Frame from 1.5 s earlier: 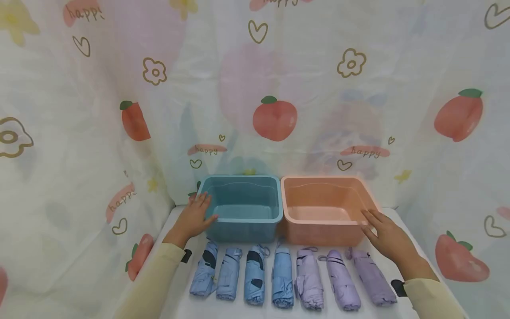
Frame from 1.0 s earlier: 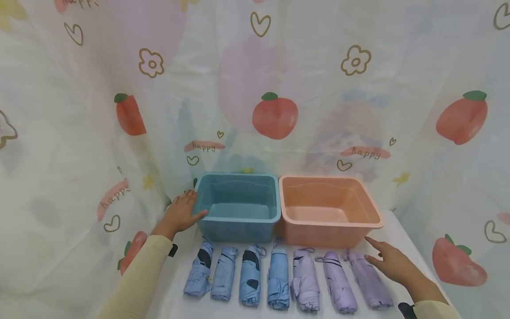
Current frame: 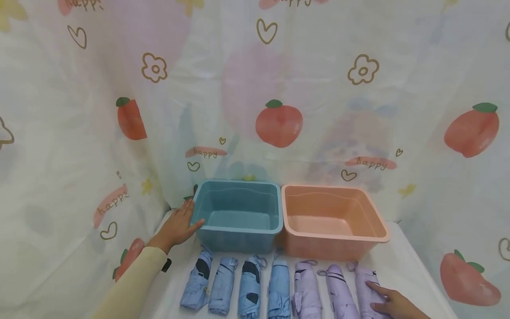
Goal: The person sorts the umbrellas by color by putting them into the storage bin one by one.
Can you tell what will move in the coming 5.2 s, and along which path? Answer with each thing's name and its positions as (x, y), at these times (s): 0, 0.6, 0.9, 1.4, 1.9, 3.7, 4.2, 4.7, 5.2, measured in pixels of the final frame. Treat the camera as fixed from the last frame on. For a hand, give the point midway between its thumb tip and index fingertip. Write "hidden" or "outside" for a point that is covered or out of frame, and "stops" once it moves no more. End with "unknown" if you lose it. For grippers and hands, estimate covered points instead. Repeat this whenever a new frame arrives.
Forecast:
purple folded umbrella: (370, 295) (373, 298) (384, 299) (390, 281) (376, 248) (253, 210) (247, 216) (235, 217) (223, 218)
right hand: (376, 292) (379, 291) (387, 292) (393, 275) (381, 244) (262, 203) (256, 208) unknown

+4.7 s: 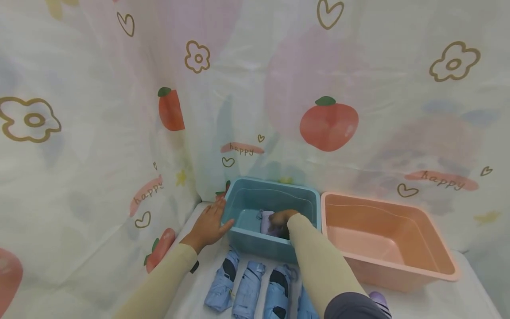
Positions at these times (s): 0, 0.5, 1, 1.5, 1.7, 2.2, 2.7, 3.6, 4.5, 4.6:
purple folded umbrella: (265, 222) (253, 221) (247, 222) stops
purple folded umbrella with black stripes: (381, 306) (381, 306) (381, 306) (381, 306) (381, 306) (381, 306) (381, 306) outside stops

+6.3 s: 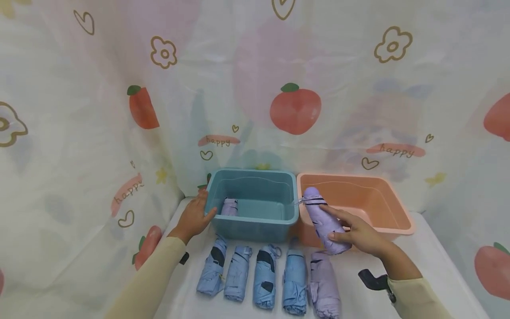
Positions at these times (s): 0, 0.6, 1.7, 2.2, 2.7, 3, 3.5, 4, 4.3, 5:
purple folded umbrella with black stripes: (325, 222) (298, 191) (262, 210) (246, 209) stops
light purple folded umbrella: (324, 286) (324, 286) (324, 286) (324, 286) (324, 286) (324, 286) (324, 286) (324, 286) (323, 285) (334, 273)
right hand: (333, 219) (303, 189) (265, 208) (254, 208) unknown

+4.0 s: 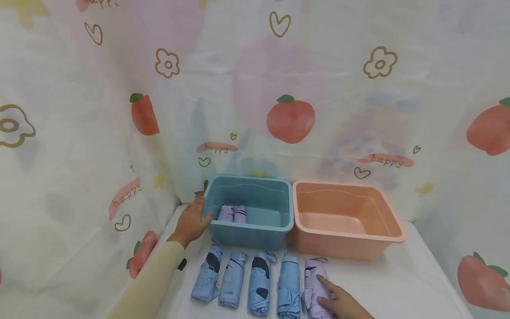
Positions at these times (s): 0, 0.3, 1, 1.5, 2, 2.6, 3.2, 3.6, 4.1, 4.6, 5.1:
light purple folded umbrella: (317, 291) (316, 290) (328, 277) (300, 213) (272, 196) (262, 211) (254, 216) stops
right hand: (327, 284) (321, 287) (336, 262) (310, 205) (277, 192) (268, 206) (261, 215) (260, 216) (275, 196) (325, 200) (361, 206)

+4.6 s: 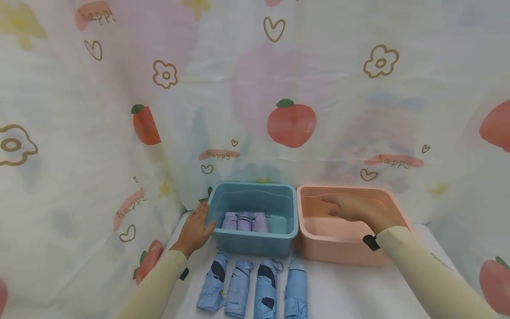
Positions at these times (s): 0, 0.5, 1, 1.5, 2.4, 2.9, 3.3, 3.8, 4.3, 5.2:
blue folded umbrella with black patch: (214, 284) (214, 284) (214, 284) (214, 284) (214, 284) (214, 284) (218, 285) (218, 285) (214, 285) (242, 265)
left hand: (220, 213) (221, 213) (221, 213) (222, 213) (214, 243) (220, 268) (233, 275) (237, 280) (225, 281) (253, 257)
right hand: (330, 205) (368, 211) (389, 217) (402, 220) (407, 226) stops

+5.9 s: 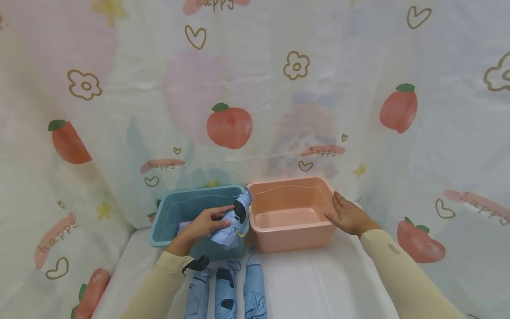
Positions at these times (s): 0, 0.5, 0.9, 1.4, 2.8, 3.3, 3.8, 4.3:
blue folded umbrella with black patch: (232, 221) (257, 199) (274, 201) (279, 209) (301, 218) (310, 215) stops
left hand: (242, 214) (269, 193) (288, 196) (297, 205) (314, 215) (324, 214) (323, 215) (315, 203)

